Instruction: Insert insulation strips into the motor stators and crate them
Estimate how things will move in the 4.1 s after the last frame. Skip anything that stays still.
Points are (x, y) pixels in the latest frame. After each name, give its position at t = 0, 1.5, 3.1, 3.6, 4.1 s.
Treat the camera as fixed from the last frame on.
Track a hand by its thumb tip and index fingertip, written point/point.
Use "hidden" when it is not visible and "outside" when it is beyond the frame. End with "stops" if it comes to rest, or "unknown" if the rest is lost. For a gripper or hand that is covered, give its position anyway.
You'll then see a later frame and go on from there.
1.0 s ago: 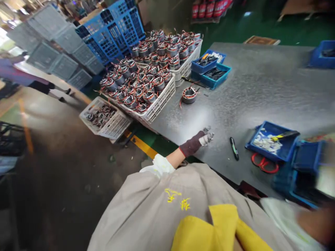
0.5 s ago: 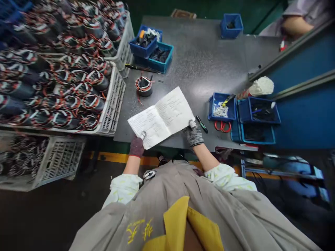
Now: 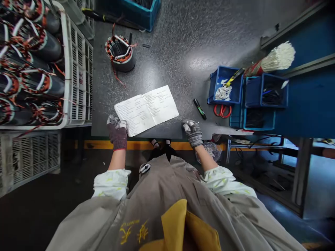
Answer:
left hand: (124, 121)/(115, 117) (149, 118)/(149, 112) (146, 119)/(149, 113) (150, 121)/(151, 111) (150, 120)/(150, 111)
right hand: (184, 124)/(182, 123) (163, 129)/(158, 123) unknown

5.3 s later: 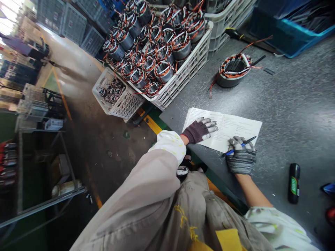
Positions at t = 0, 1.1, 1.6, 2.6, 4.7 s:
blue ballpoint pen: (239, 146) (238, 146) (238, 146) (245, 147) (248, 150)
left hand: (207, 135)/(215, 129) (207, 136)/(215, 128) (208, 135)/(216, 128) (211, 135)/(219, 129) (216, 135)/(224, 135)
right hand: (230, 146)/(228, 141) (229, 146)/(228, 140) (230, 146)/(228, 140) (230, 146)/(231, 145) (240, 136)/(237, 139)

